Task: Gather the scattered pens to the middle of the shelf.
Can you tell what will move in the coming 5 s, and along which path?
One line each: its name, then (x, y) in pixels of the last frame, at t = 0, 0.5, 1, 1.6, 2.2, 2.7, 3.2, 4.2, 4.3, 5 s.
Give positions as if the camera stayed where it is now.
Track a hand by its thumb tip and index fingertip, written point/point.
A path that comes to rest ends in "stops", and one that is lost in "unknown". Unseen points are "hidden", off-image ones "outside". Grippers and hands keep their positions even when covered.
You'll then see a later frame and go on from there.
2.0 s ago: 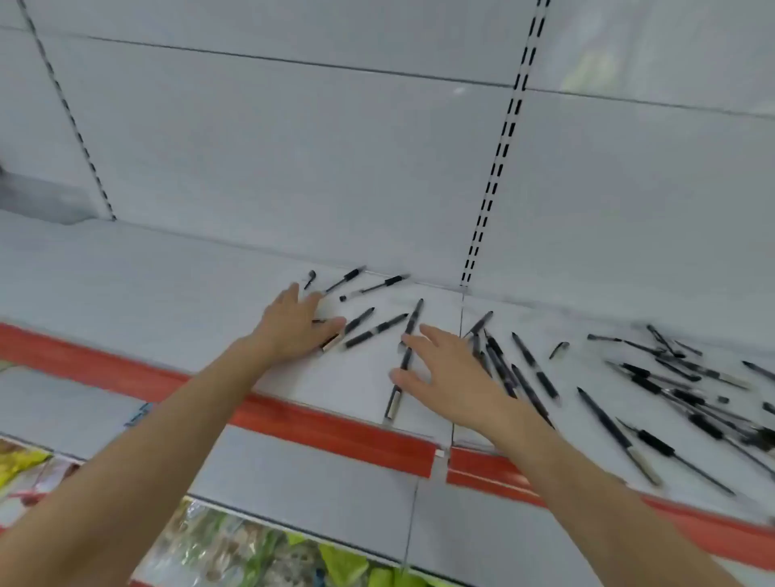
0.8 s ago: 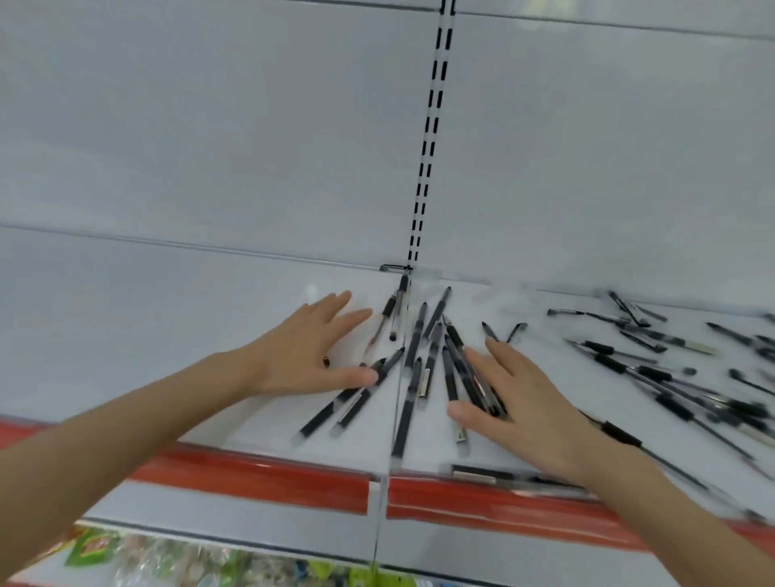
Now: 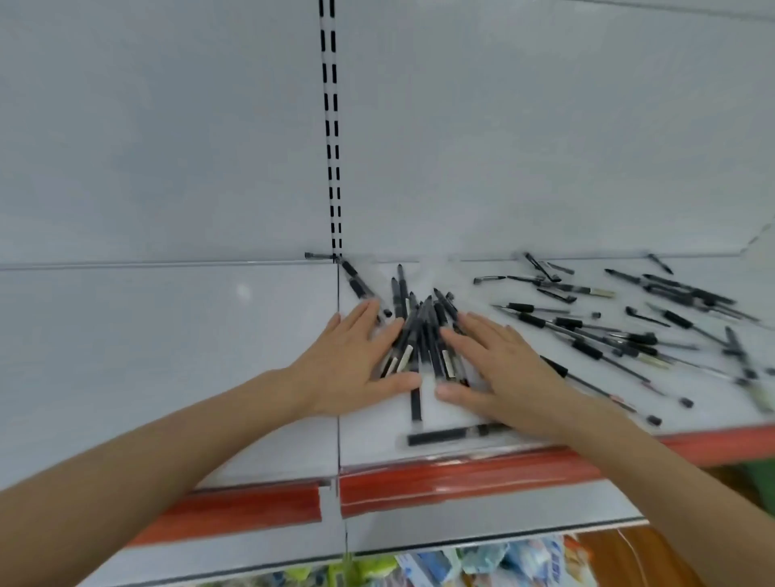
bunch of black pens and caps: (424, 339) (438, 323) (456, 313) (455, 312) (467, 315) (517, 306) (521, 304) (521, 306) (519, 309) (503, 305)
left hand: (420, 379)/(405, 309) (406, 315)/(394, 279) (376, 283)/(341, 265) (366, 270)/(343, 265) (433, 357)/(402, 294) (489, 296)/(439, 260) (465, 260)/(433, 244) (496, 284)/(463, 295) (496, 311)/(448, 287) (433, 266)/(407, 256)
right hand: (444, 394)/(429, 322) (446, 338)/(463, 296) (431, 333)/(452, 288) (427, 332)/(447, 288) (494, 350)/(512, 308) (565, 336)/(564, 293) (558, 323)/(555, 284) (543, 313)/(539, 278) (549, 322)/(542, 287) (523, 307)/(522, 276)

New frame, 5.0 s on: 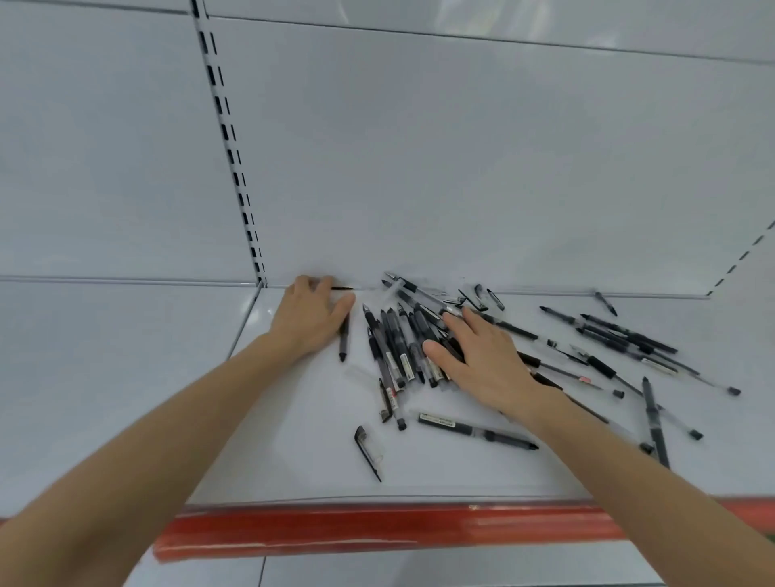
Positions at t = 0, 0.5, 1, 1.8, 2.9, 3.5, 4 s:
bunch of black pens and caps: (418, 339) (424, 342) (450, 332) (496, 336) (526, 344) (519, 341) (548, 344)
clear pen with black grip: hidden hidden (428, 278) (428, 278) (428, 278) (446, 274) (480, 277)
left hand: (348, 294)/(332, 283) (411, 421)/(396, 332) (445, 363)/(412, 304) (522, 403)/(493, 329) (537, 353)/(473, 297) (530, 333)/(468, 293) (567, 377)/(513, 314)
right hand: (425, 343)/(440, 310) (438, 373)/(453, 320) (480, 356)/(498, 312) (588, 389)/(612, 379) (602, 321)/(599, 300) (549, 312)/(544, 322) (603, 411)/(596, 341)

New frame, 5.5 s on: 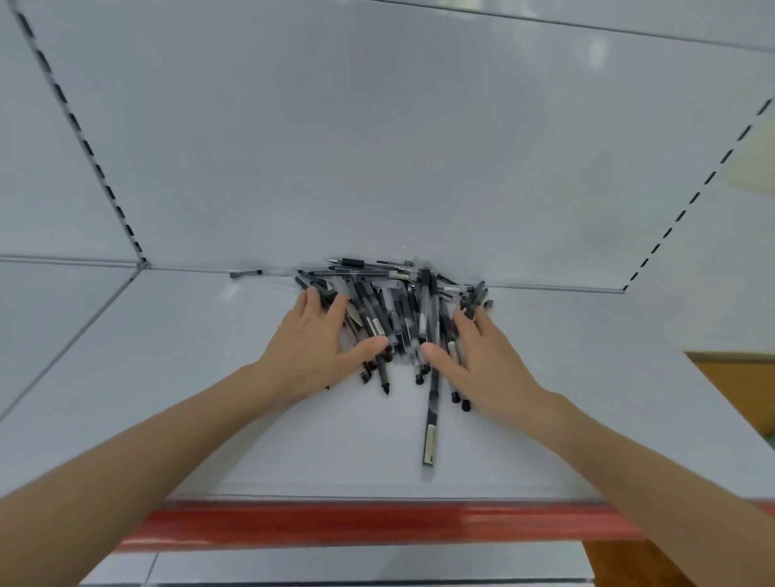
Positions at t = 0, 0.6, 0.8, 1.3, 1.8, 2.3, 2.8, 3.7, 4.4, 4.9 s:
bunch of black pens and caps: (397, 317) (390, 313) (382, 315) (384, 324) (397, 330) (404, 331) (402, 326) (389, 317) (391, 316) (388, 323)
clear pen with black grip: (367, 264) (364, 267) (364, 267) (355, 272) hidden hidden hidden (352, 259) (337, 262) (335, 263)
left hand: (386, 337)/(345, 287) (284, 276)/(259, 272) (294, 278)/(275, 284) (333, 294)/(303, 276) (392, 305)/(358, 279) (415, 415)/(384, 313) (408, 366)/(376, 296) (349, 279)/(327, 267) (367, 295)/(352, 305) (347, 298)/(347, 289)
right hand: (423, 344)/(450, 305) (453, 304)/(476, 283) (434, 290)/(452, 293) (451, 293)/(466, 281) (410, 299)/(419, 296) (429, 416)/(437, 324) (415, 367)/(430, 308) (433, 304)/(452, 286) (425, 300)/(421, 315) (433, 307)/(432, 298)

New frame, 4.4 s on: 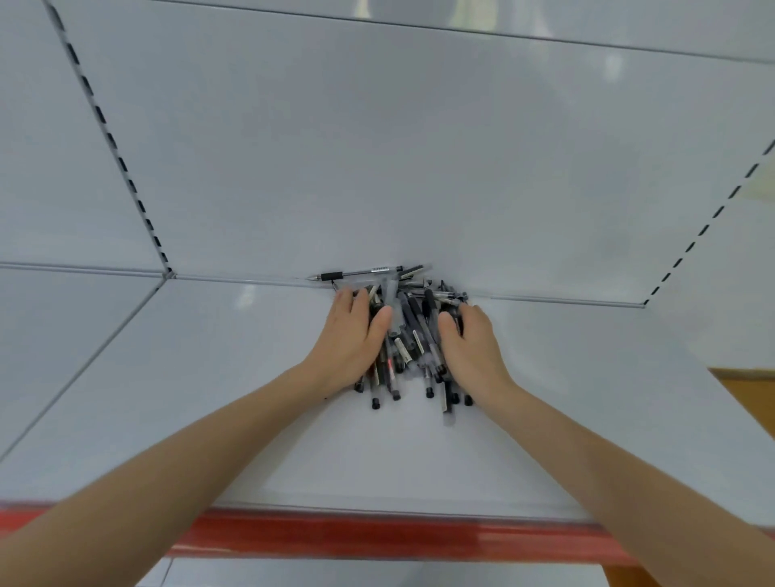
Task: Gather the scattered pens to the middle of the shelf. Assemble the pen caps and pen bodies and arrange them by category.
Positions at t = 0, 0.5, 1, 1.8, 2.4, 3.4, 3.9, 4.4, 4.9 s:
clear pen with black grip: (355, 274) (353, 274) (348, 275) (357, 255) (466, 269) (428, 295) (305, 344) (207, 320) (161, 377)
clear pen cap with black clip: hidden (330, 290) (330, 290) (330, 290) (347, 270) (390, 253) (279, 275) (217, 320) (215, 333)
clear pen cap with black clip: hidden hidden (336, 372) (336, 372) (336, 372) (336, 372) (336, 372) (333, 381) (445, 300)
left hand: (384, 306)/(369, 316) (364, 310)/(364, 301) (305, 320)/(308, 311) (299, 304)/(305, 304) (343, 272)/(346, 270) (391, 257)/(400, 236) (290, 264)/(299, 248) (225, 319)/(221, 311) (388, 339)/(372, 347)
right hand: (442, 313)/(437, 327) (450, 319)/(448, 310) (383, 270)/(380, 275) (370, 259)/(378, 257) (468, 288)/(465, 290) (434, 317)/(423, 329) (372, 310)/(371, 331) (323, 365)/(340, 358) (459, 297)/(465, 300)

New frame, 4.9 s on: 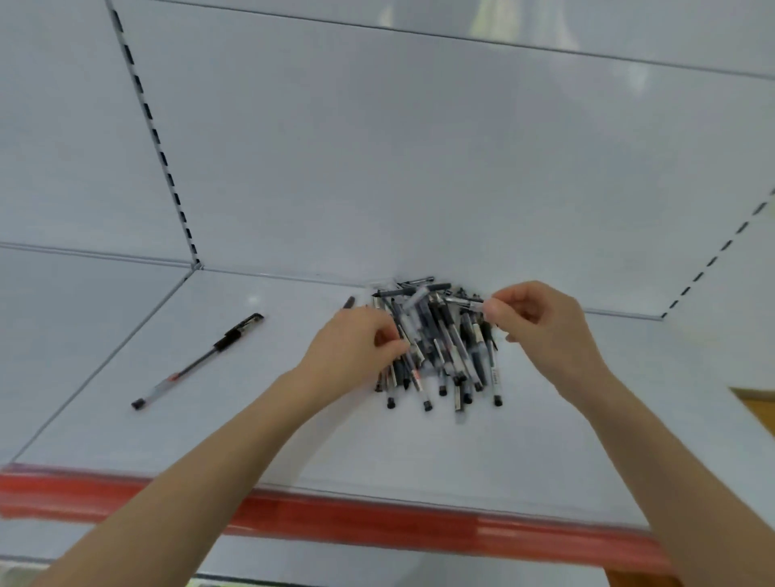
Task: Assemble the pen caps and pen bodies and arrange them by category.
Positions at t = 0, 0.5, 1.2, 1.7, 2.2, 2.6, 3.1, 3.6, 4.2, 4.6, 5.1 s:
clear pen with black grip: hidden (404, 339) (405, 331) (421, 330) (418, 330) (394, 348) (246, 347) (241, 354) (234, 362) stops
clear pen cap with black clip: (470, 301) (500, 318) (474, 290) (453, 281) (445, 297) (421, 321) (276, 321) (274, 319) stops
dark gray pen: hidden hidden hidden hidden hidden hidden (391, 321) (387, 324) (452, 313) (463, 304) (458, 322)
frosted translucent pen cap: hidden hidden hidden hidden hidden hidden hidden hidden hidden (393, 337) (397, 297)
left hand: (410, 337)/(394, 345) (421, 339)/(394, 346) (399, 338)/(397, 345) (413, 335)/(408, 336) (412, 338)/(411, 338) (386, 354)/(385, 357) (244, 339)/(240, 343) (282, 329)/(279, 322) (389, 369)/(365, 372) (397, 339)/(396, 340) (393, 310)/(404, 295)
right hand: (482, 300)/(488, 302) (515, 314)/(510, 314) (486, 278)/(481, 274) (464, 263)/(460, 256) (455, 277)/(450, 276) (430, 303)/(425, 309) (392, 321)/(395, 322) (413, 330)/(417, 335) (441, 334)/(448, 330) (471, 327)/(471, 341) (471, 345)/(463, 343)

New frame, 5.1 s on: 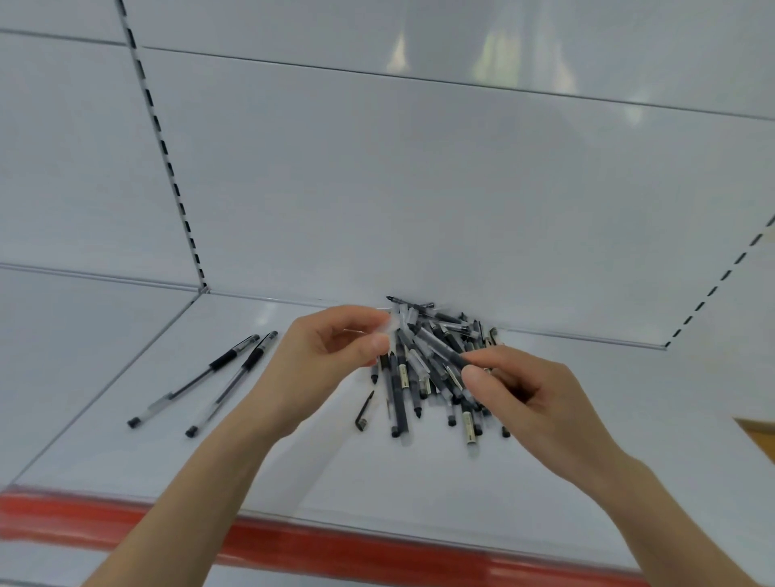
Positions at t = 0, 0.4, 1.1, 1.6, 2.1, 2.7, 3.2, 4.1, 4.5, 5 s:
dark gray pen: (446, 351) (446, 346) (423, 351) (412, 340) (241, 402) (252, 408) (262, 414) (262, 414) (262, 414) hidden
frosted translucent pen cap: (387, 326) (375, 311) (387, 307) (393, 304) hidden hidden (286, 368) (286, 368) (286, 368) hidden
clear pen with black grip: (390, 399) (390, 399) (390, 399) (390, 399) (390, 399) (390, 399) (384, 387) (408, 354) (402, 354) (338, 354)
clear pen cap with black clip: (364, 411) (364, 411) (364, 411) (364, 411) (363, 413) (437, 337) (480, 357) (481, 274) (438, 309) (369, 320)
left hand: (384, 338)/(396, 323) (371, 299)/(389, 310) (387, 315)/(385, 297) (385, 286)/(387, 278) (280, 317)/(289, 313) (323, 338)/(324, 337) (386, 367)/(367, 375) (400, 369)/(412, 356) (395, 364)/(407, 356) (334, 358)/(341, 360)
right hand: (459, 375)/(451, 372) (469, 377)/(452, 378) (441, 374)/(431, 391) (428, 356)/(418, 385) (370, 395)/(359, 386) (436, 342)/(428, 337) (476, 365)/(477, 346) (488, 265)/(491, 250) (447, 297)/(443, 291) (406, 313)/(398, 305)

